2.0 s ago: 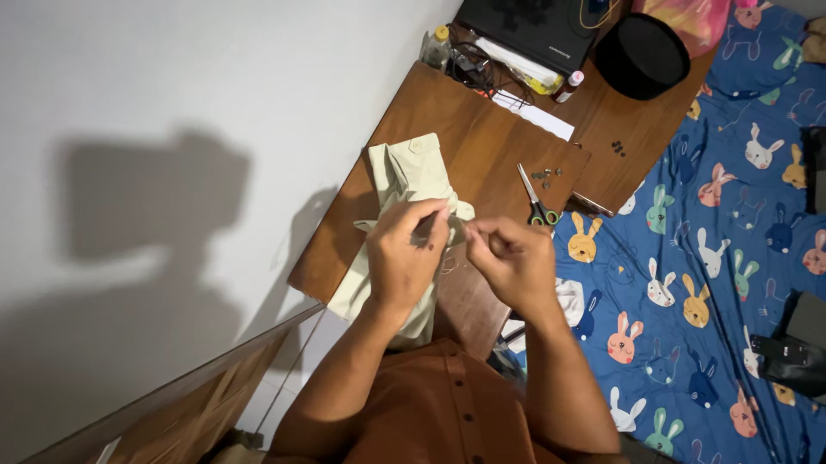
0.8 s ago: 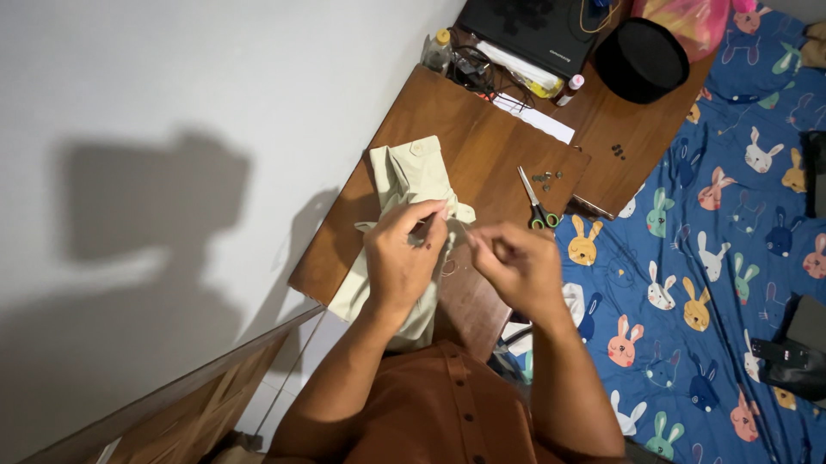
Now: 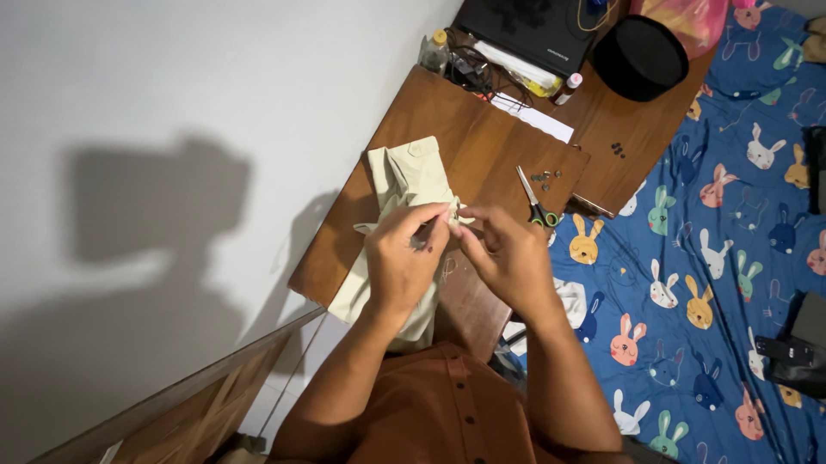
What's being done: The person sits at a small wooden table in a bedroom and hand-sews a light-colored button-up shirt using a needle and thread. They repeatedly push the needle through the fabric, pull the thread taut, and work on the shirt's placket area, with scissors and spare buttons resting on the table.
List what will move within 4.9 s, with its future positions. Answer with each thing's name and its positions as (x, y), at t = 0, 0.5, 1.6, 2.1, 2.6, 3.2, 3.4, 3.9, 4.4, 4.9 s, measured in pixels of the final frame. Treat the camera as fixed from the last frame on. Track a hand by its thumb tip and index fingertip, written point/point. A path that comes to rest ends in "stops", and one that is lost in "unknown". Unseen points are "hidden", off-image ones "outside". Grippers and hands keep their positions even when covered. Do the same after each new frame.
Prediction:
sewing needle with thread: (456, 219) (458, 219) (487, 232) (463, 234) (455, 233) (454, 233) (455, 232) (455, 230) (456, 227) (469, 230)
right hand: (461, 230)/(467, 213) (458, 227)/(468, 219) (503, 231)/(491, 228) (469, 243)/(471, 229) (464, 236)/(474, 230) (460, 237)/(472, 232) (458, 236)/(471, 231) (459, 236)/(469, 233) (459, 231)/(470, 229) (462, 241)/(468, 240)

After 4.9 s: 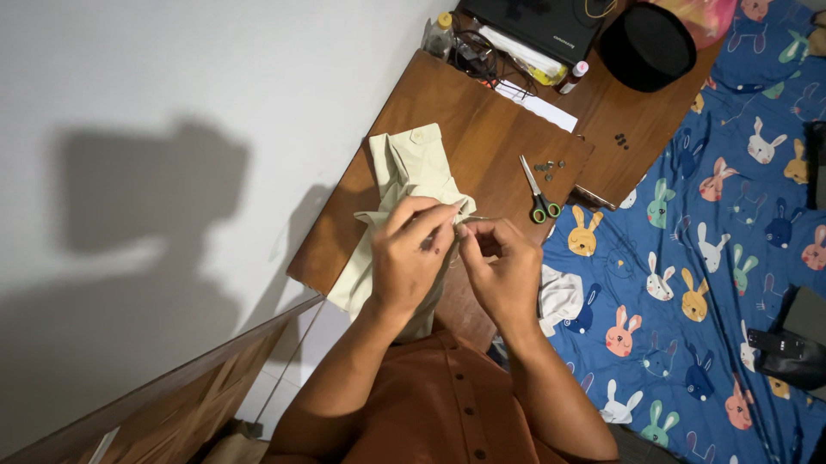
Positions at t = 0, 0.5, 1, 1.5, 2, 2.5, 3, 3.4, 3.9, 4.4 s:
sewing needle with thread: (470, 220) (476, 222) (473, 225) (467, 226) (470, 228) (480, 227) (511, 194) (546, 193) (531, 192) (472, 238)
left hand: (448, 217)/(454, 204) (447, 225)/(458, 217) (444, 223)/(453, 217) (447, 222)/(453, 220) (453, 232)/(461, 227) (461, 238)/(467, 234) (455, 239)/(458, 231) (449, 238)/(453, 230) (452, 242)/(457, 235) (462, 248)/(462, 240)
right hand: (463, 231)/(468, 230) (464, 231)/(463, 233) (461, 238)/(460, 239) (504, 220)/(506, 217) (475, 229)/(471, 227) (482, 214)/(478, 220) (518, 191)/(510, 191) (556, 189)/(558, 192) (532, 199)/(533, 191) (473, 250)/(472, 250)

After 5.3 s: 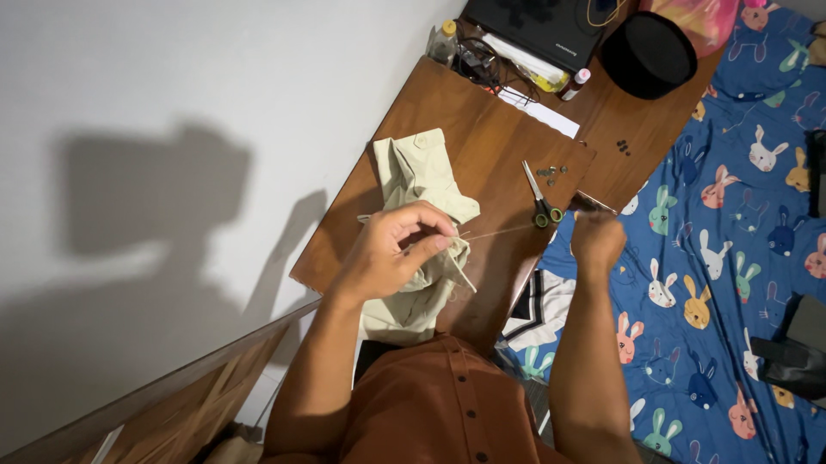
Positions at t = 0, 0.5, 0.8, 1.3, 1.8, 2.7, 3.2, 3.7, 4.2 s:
sewing needle with thread: (576, 217) (475, 226) (469, 236) (474, 234) (521, 203) (484, 215) (504, 196) (486, 234) (525, 201)
left hand: (446, 243)/(449, 235) (453, 239)/(458, 235) (454, 239)/(457, 234) (457, 234)/(460, 227) (457, 232)/(458, 229) (453, 239)/(454, 236) (455, 238)/(460, 233) (470, 241)/(477, 234) (469, 240)/(476, 232)
right hand: (577, 200)/(586, 204) (481, 229)/(466, 215) (471, 242)/(463, 239) (483, 241)/(477, 240) (523, 204)/(532, 196) (488, 200)/(479, 212) (507, 199)/(502, 187) (490, 234)/(488, 243) (533, 193)/(523, 207)

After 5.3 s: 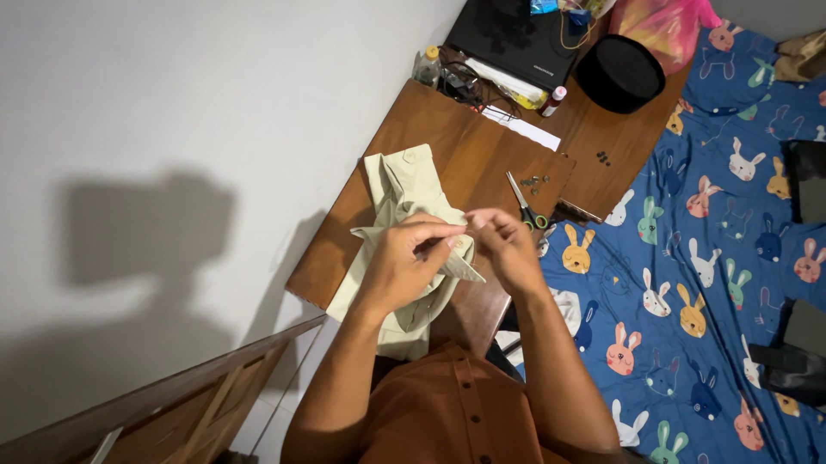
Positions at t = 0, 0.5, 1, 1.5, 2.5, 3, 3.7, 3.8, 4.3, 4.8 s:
sewing needle with thread: (470, 224) (468, 234) (470, 234) (472, 238) (475, 240) (475, 239) (472, 248) (470, 248) (460, 242) (466, 273)
left hand: (452, 242)/(462, 229) (449, 244)/(459, 229) (453, 249)/(466, 231) (456, 252)/(469, 232) (454, 255)/(470, 237) (459, 256)/(467, 227) (452, 256)/(457, 250) (446, 254)/(456, 254) (433, 266)/(427, 269) (432, 274)/(419, 280)
right hand: (474, 216)/(463, 215) (469, 240)/(467, 247) (459, 236)/(459, 239) (461, 239)/(463, 243) (466, 236)/(468, 242) (484, 226)/(482, 239) (484, 231)/(482, 247) (482, 230)/(480, 245) (472, 242)/(462, 240) (487, 272)/(475, 257)

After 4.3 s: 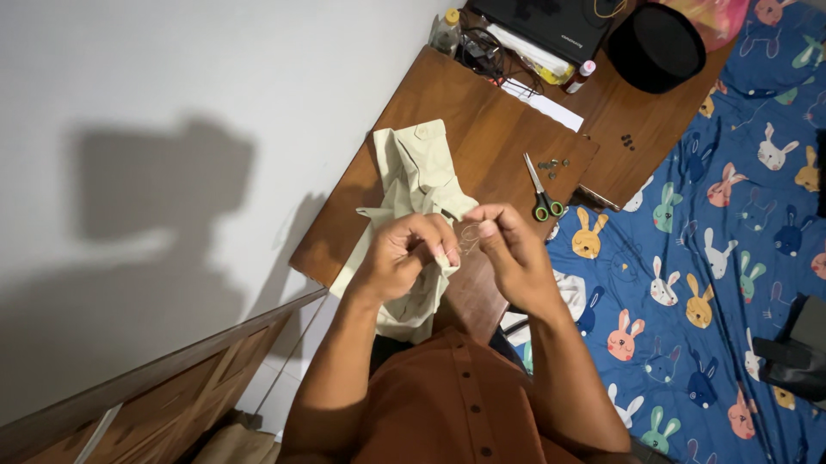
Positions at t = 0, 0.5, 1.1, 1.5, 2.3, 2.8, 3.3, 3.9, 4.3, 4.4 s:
sewing needle with thread: (470, 226) (475, 260) (453, 269) (445, 268) (446, 267) (467, 244) (474, 240) (483, 239) (489, 235) (489, 235)
left hand: (441, 249)/(435, 253) (439, 258)/(426, 264) (436, 257)/(427, 263) (432, 256)/(416, 264) (438, 258)/(425, 264) (449, 248)/(458, 237) (466, 247)/(466, 223) (466, 251)/(471, 234) (474, 252)/(479, 230) (476, 247)/(480, 229)
right hand: (483, 226)/(472, 223) (497, 260)/(486, 245) (460, 273)/(462, 259) (460, 275)/(460, 265) (472, 275)/(455, 261) (470, 249)/(469, 242) (469, 244)/(473, 246) (470, 248)/(479, 246) (478, 241)/(484, 237) (478, 241)/(482, 238)

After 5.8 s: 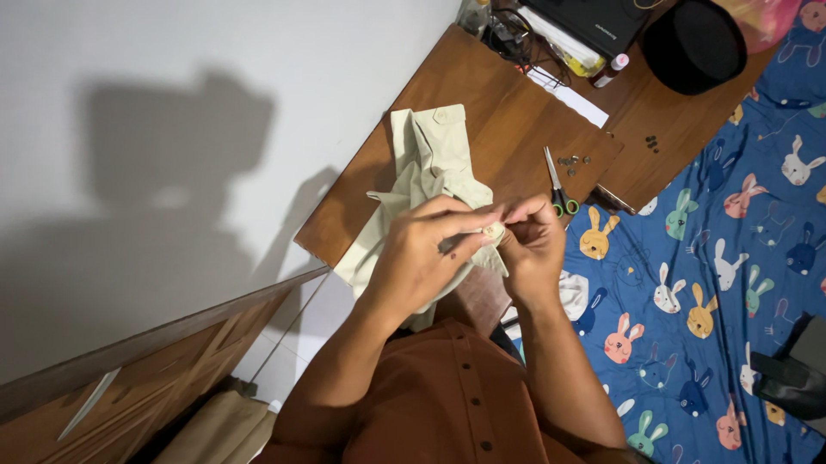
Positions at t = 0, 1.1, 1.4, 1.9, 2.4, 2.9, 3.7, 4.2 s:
sewing needle with thread: (502, 217) (510, 200) (546, 196) (473, 198) (518, 261) (480, 186) (501, 191) (485, 189)
left hand: (488, 240)/(493, 213) (471, 208)/(471, 193) (459, 195)/(458, 179) (462, 194)/(462, 176) (445, 170)/(445, 155) (469, 188)/(470, 171) (471, 178)/(472, 166) (465, 183)/(465, 171)
right hand: (490, 223)/(509, 218) (523, 208)/(524, 207) (552, 199)/(554, 197) (473, 205)/(479, 193) (510, 256)/(511, 255) (479, 191)/(485, 183) (508, 196)/(511, 189) (486, 200)/(493, 192)

